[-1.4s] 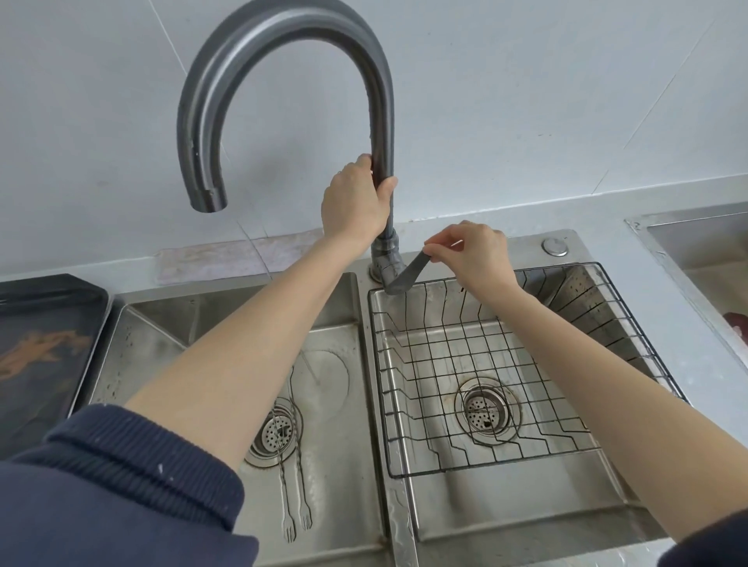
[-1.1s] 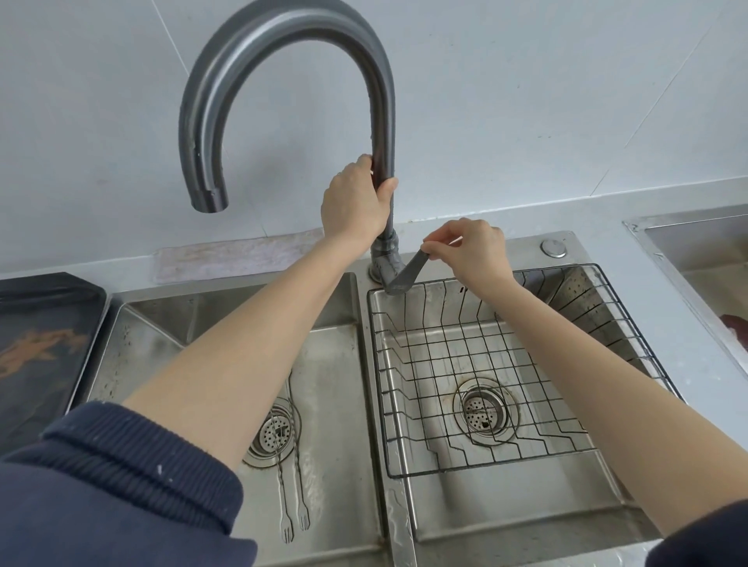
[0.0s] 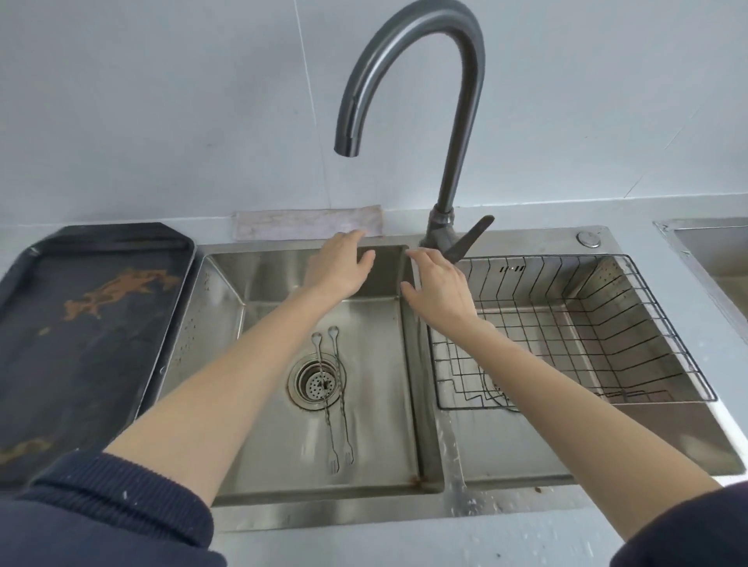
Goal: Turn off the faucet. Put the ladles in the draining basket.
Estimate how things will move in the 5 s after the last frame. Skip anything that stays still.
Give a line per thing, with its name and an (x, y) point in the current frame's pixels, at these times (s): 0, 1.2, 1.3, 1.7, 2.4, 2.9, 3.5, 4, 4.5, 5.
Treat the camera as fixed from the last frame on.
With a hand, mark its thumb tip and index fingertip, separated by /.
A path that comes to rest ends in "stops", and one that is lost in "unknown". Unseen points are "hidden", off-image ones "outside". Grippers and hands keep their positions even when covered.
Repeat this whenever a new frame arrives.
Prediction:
long twisted metal spoon with fork end: (341, 395) (341, 395) (341, 395) (340, 393) (341, 392) (339, 376) (348, 346) (393, 318) (506, 316) (536, 323)
long twisted metal spoon with fork end: (325, 401) (325, 401) (325, 401) (323, 398) (316, 400) (311, 396) (312, 369) (335, 358) (376, 356) (394, 343)
left hand: (370, 248)/(362, 227) (310, 378)/(308, 378) (315, 384)/(312, 386) (327, 393)/(320, 395) (318, 393)/(317, 398) (311, 383)/(313, 387) (314, 353)/(315, 353) (337, 345)/(339, 340) (376, 335)/(378, 334) (395, 323)/(395, 322)
right hand: (403, 280)/(407, 248) (343, 375)/(346, 376) (342, 379)/(345, 380) (335, 385)/(346, 384) (342, 385)/(348, 386) (342, 371)/(346, 371) (350, 340)/(352, 334) (396, 322)/(393, 317) (509, 315)/(502, 316) (545, 316)/(533, 318)

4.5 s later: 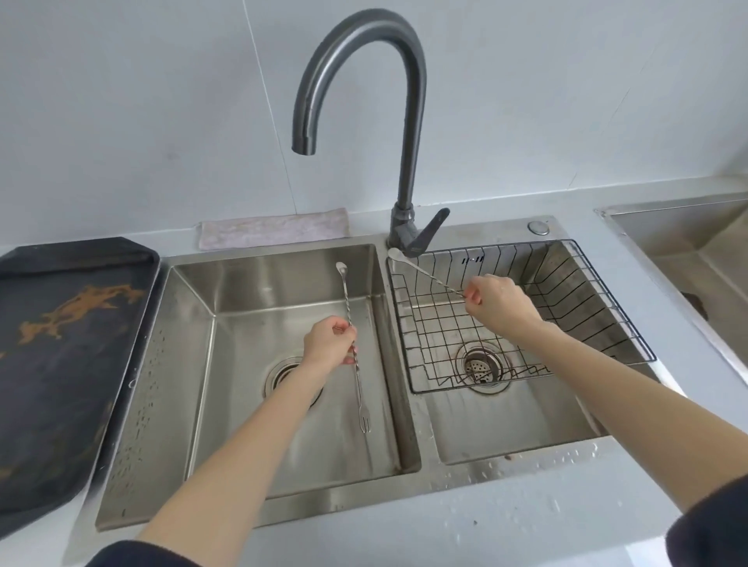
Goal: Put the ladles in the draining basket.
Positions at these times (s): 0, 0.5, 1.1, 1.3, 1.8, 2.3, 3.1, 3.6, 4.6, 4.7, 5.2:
long twisted metal spoon with fork end: (470, 297) (499, 304) (485, 315) stops
long twisted metal spoon with fork end: (353, 347) (371, 333) (373, 333) (373, 332) (373, 334) (376, 327) (410, 302) (423, 303) (510, 333) (509, 338) (498, 344)
left hand: (351, 327)/(353, 326) (369, 315)/(369, 314) (370, 316)/(371, 316) (370, 317)/(373, 317) (370, 319)/(373, 317) (372, 309)/(375, 309) (408, 292)/(402, 296) (415, 292)/(420, 297) (431, 348)/(409, 311) stops
right hand: (473, 296)/(467, 298) (506, 296)/(497, 300) (489, 308)/(482, 310) (490, 310)/(483, 311) (488, 309)/(481, 311) (468, 297)/(462, 298) (418, 308)/(415, 304) (433, 310)/(426, 306) (523, 333)/(516, 331) (520, 336)/(514, 335) (510, 339)/(501, 342)

